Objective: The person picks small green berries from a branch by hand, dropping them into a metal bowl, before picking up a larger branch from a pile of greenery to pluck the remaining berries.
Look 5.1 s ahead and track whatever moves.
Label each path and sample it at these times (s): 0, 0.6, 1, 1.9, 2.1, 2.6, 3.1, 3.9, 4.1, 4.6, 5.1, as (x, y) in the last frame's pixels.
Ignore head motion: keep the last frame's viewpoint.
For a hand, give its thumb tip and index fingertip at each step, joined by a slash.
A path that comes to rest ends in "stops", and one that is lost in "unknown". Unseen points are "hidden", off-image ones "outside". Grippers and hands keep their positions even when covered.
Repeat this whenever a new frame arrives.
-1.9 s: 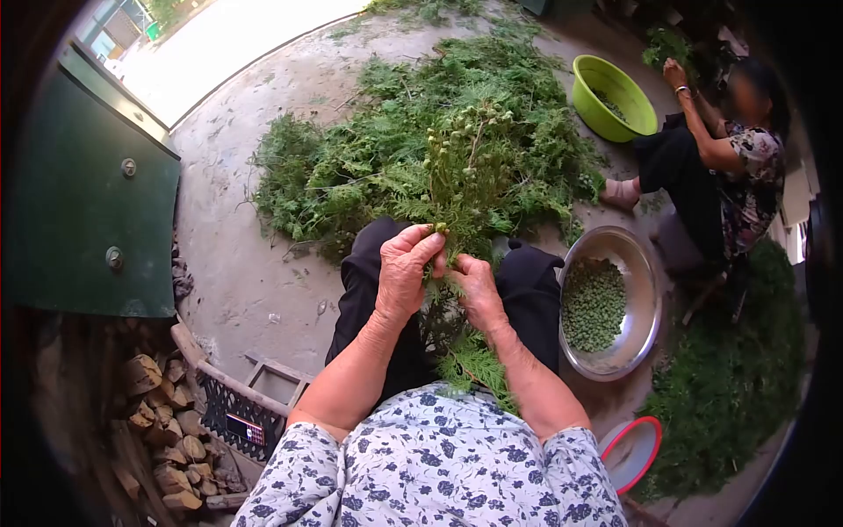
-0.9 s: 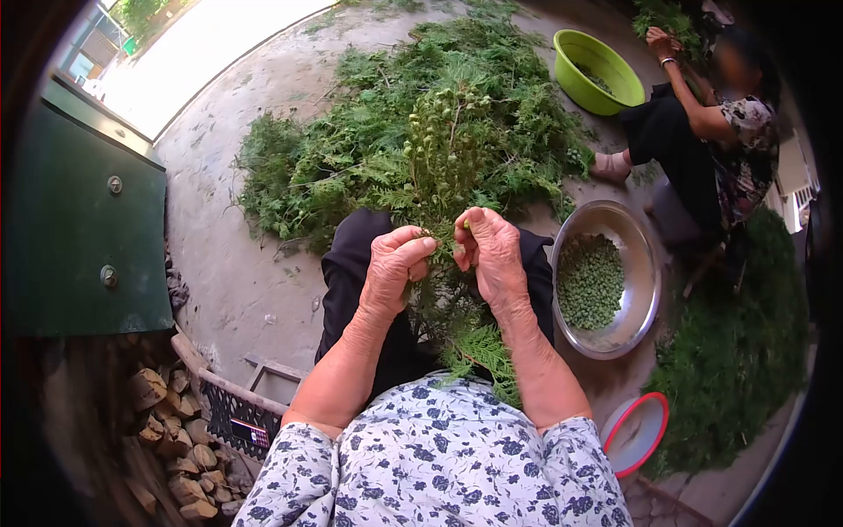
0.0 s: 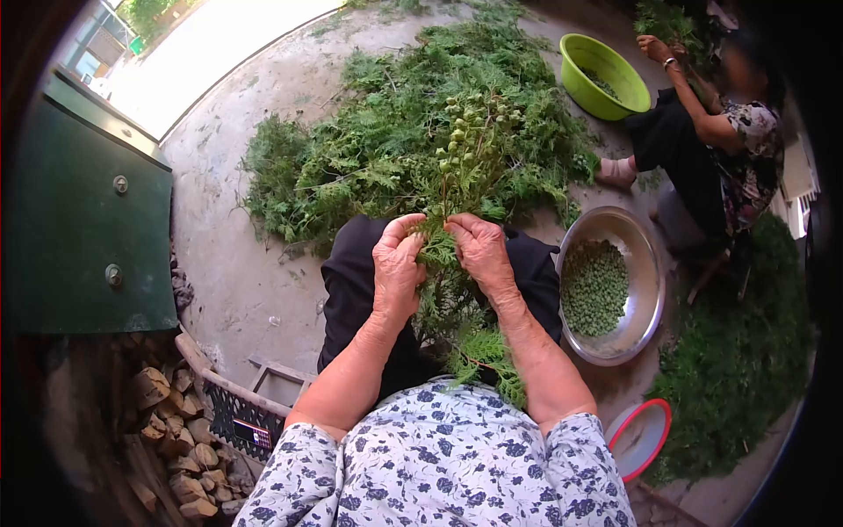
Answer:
left hand: (419, 228)/(423, 227) (441, 225)/(441, 218) (439, 227)/(442, 228) (424, 219)/(437, 224) (423, 221)/(437, 228) (438, 248)/(441, 241) (434, 231)/(438, 235) (447, 243)/(435, 254) (447, 244)/(432, 255) (452, 244)/(446, 244) (453, 242)/(443, 246)
right hand: (448, 227)/(446, 226) (464, 218)/(464, 214) (438, 224)/(446, 208) (469, 214)/(461, 217) (449, 218)/(448, 208) (445, 228)/(442, 223) (480, 216)/(474, 212) (452, 228)/(450, 228) (448, 234)/(447, 232) (490, 212)/(478, 218) (462, 231)/(470, 219)

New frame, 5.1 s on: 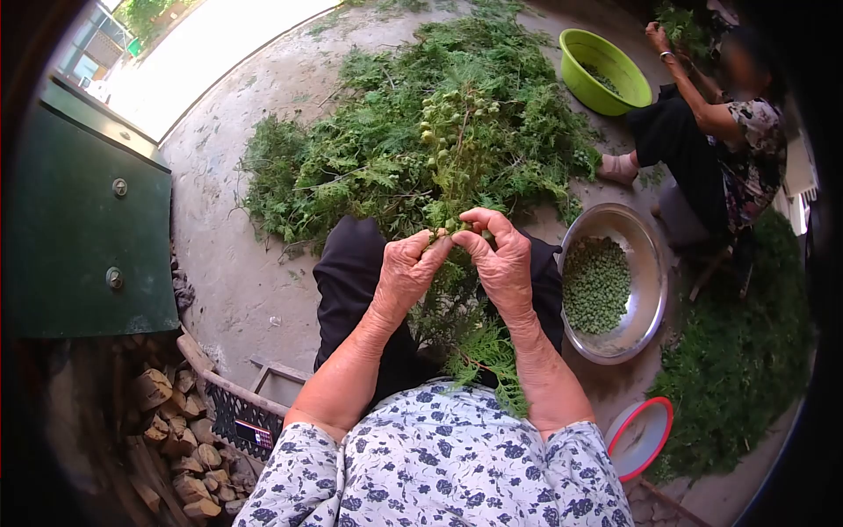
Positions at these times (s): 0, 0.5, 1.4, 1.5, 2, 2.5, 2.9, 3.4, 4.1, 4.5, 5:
cypress branch with green berries: (452, 217) (459, 221) (446, 220) (440, 222) (431, 221) (433, 222) (449, 221) (443, 232) (446, 228) (455, 221) (460, 213)
handful of small green berries: hidden hidden (472, 242) (490, 238) hidden hidden hidden (539, 212) hidden hidden hidden
left hand: (450, 242)/(440, 246) (458, 245)/(456, 238) (432, 235)/(432, 230) (427, 237)/(427, 232) (432, 240)/(428, 231) (435, 246)/(433, 240) (447, 249)/(444, 244) (424, 234)/(428, 236) (404, 228)/(408, 233) (414, 226)/(419, 232) (416, 227)/(423, 235)
right hand: (459, 231)/(467, 219) (479, 213)/(474, 222) (476, 220)/(473, 238) (491, 219)/(485, 234) (440, 236)/(446, 221) (445, 228)/(443, 234) (460, 222)/(456, 225) (557, 199)/(545, 197) (644, 293)/(636, 290) (632, 255)/(626, 248) (511, 215)/(503, 207)

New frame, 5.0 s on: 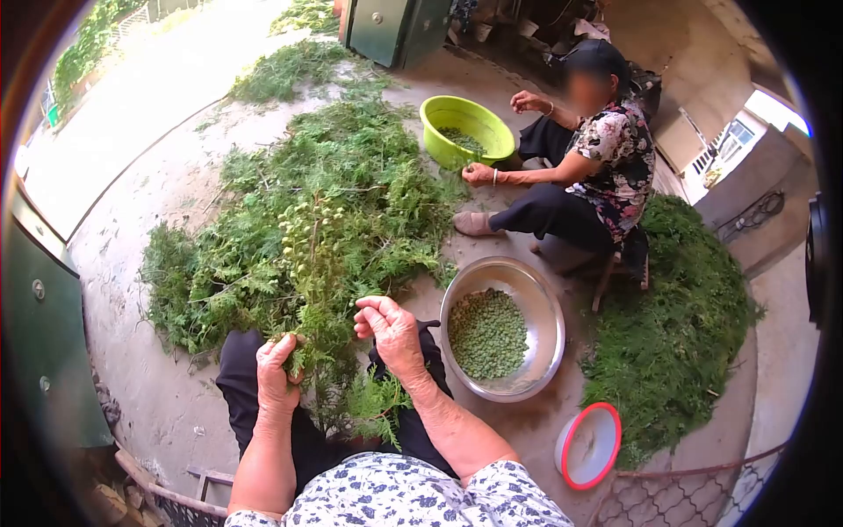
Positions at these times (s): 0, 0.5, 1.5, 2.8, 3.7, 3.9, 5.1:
cypress branch with green berries: (323, 316) (324, 321) (318, 324) (310, 317) (334, 281) (343, 288) (328, 228)
left hand: (288, 335)/(296, 341) (290, 335)/(297, 342) (283, 333)/(296, 343) (282, 344)/(290, 350) (287, 348)/(287, 329) (302, 347)/(301, 330) (299, 199)/(300, 191)
right hand: (366, 309)/(359, 303) (357, 317)/(353, 310) (353, 321)/(348, 313) (308, 382)/(313, 364) (336, 359)/(343, 341) (347, 356)/(361, 346) (329, 301)/(338, 292)

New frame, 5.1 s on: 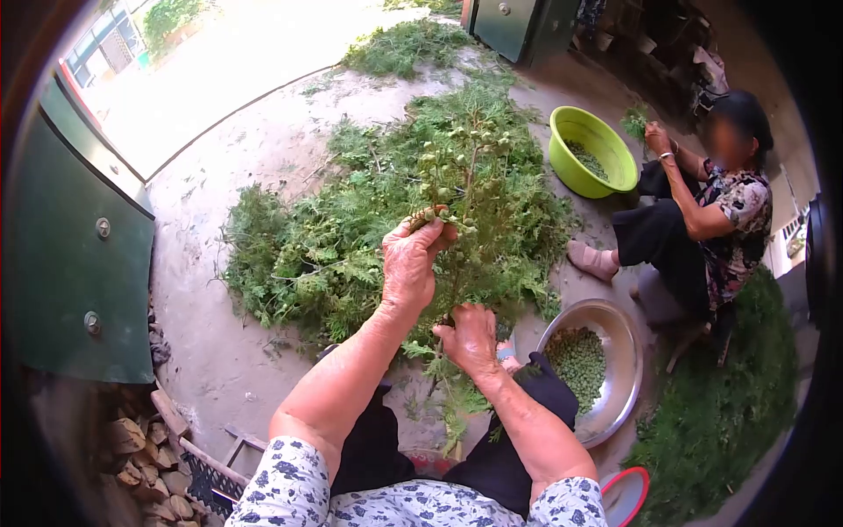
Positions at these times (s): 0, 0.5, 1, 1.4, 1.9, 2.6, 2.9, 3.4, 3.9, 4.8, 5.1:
cypress branch with green berries: (461, 257) (482, 256) (482, 250) (498, 243) (482, 241) (485, 239) (481, 240) (492, 244) (489, 252) (491, 239) (491, 247)
left hand: (438, 221)/(440, 210) (479, 236)/(478, 225) (474, 239)/(472, 223) (488, 238)/(489, 234) (481, 226)/(476, 217) (488, 238)/(479, 221) (483, 238)/(478, 225) (497, 243)/(496, 237) (503, 252)/(503, 244) (493, 248)/(494, 247) (493, 243)/(494, 246)
right hand: (439, 331)/(452, 322) (491, 230)/(488, 229) (497, 234)/(490, 237) (525, 223)/(523, 211) (507, 235)/(509, 224) (495, 247)/(496, 232) (489, 250)/(492, 237) (517, 232)/(516, 224) (500, 247)/(497, 234) (504, 239)/(502, 234) (509, 236)/(502, 237)

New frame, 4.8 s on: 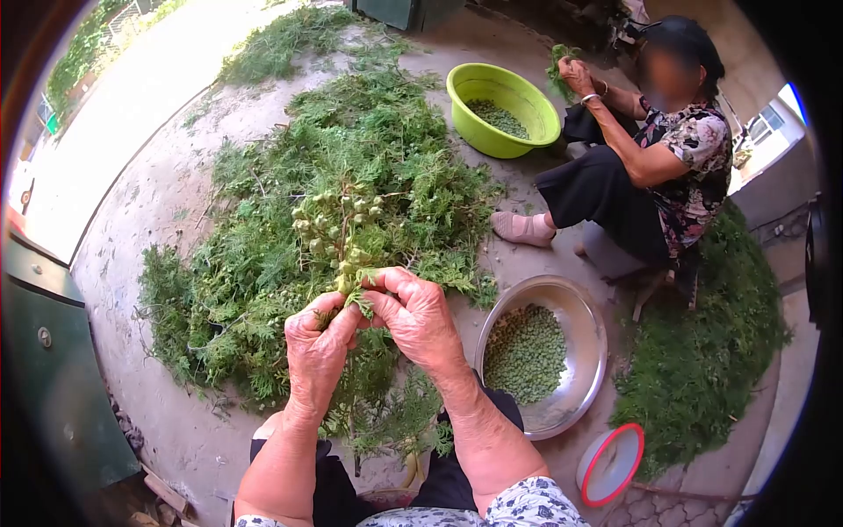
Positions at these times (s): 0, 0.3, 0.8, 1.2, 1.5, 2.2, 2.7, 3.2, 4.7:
cypress branch with green berries: (350, 296) (351, 308) (331, 310) (331, 313) (336, 307) (326, 314) (289, 305) (309, 319) (327, 324)
left hand: (355, 308)/(358, 305) (351, 305)/(355, 306) (360, 315)/(356, 295) (353, 323)/(353, 296) (358, 327)/(363, 307) (340, 333)/(355, 309) (303, 313)/(311, 288) (332, 330)/(351, 305) (353, 335)/(364, 313)
right hand: (367, 292)/(365, 284) (372, 288)/(366, 288) (433, 251)/(426, 242) (384, 284)/(385, 269) (398, 264)/(397, 267) (410, 270)/(401, 278) (448, 254)/(429, 261) (400, 280)/(396, 290) (381, 281)/(385, 290)

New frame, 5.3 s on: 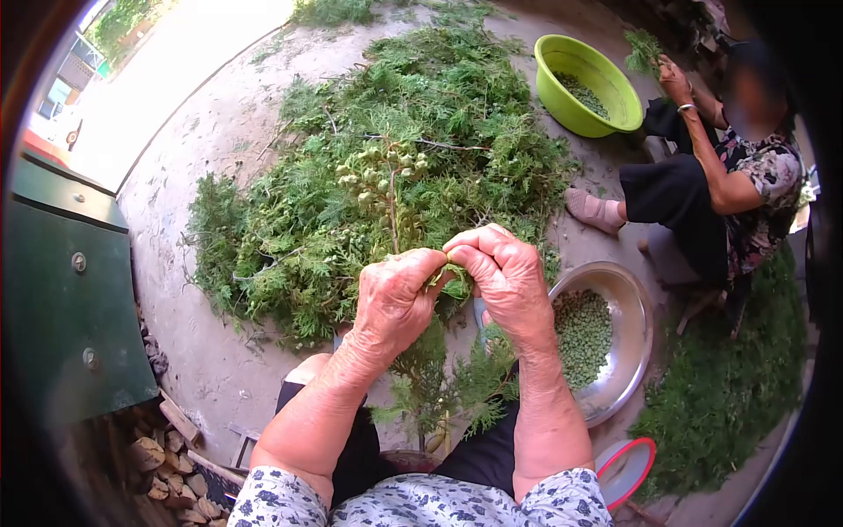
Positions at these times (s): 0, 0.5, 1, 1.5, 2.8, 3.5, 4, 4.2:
cypress branch with green berries: (408, 270) (421, 278) (423, 282) (428, 282) (418, 276) (402, 283) stops
handful of small green berries: hidden (522, 227) hidden hidden hidden hidden hidden (456, 265)
left hand: (446, 278)/(446, 260) (448, 270)/(446, 241) (447, 270)/(409, 198) (451, 277)/(419, 199) (429, 233)/(406, 195) (372, 209)/(378, 185) (349, 211)/(369, 183) (342, 213)/(375, 186)
right hand: (455, 254)/(454, 244) (538, 210)/(519, 211) (449, 271)/(443, 250) (441, 275)/(441, 262) (428, 272)/(430, 239) (416, 266)/(410, 250) (415, 260)/(411, 264) (457, 236)/(449, 230)

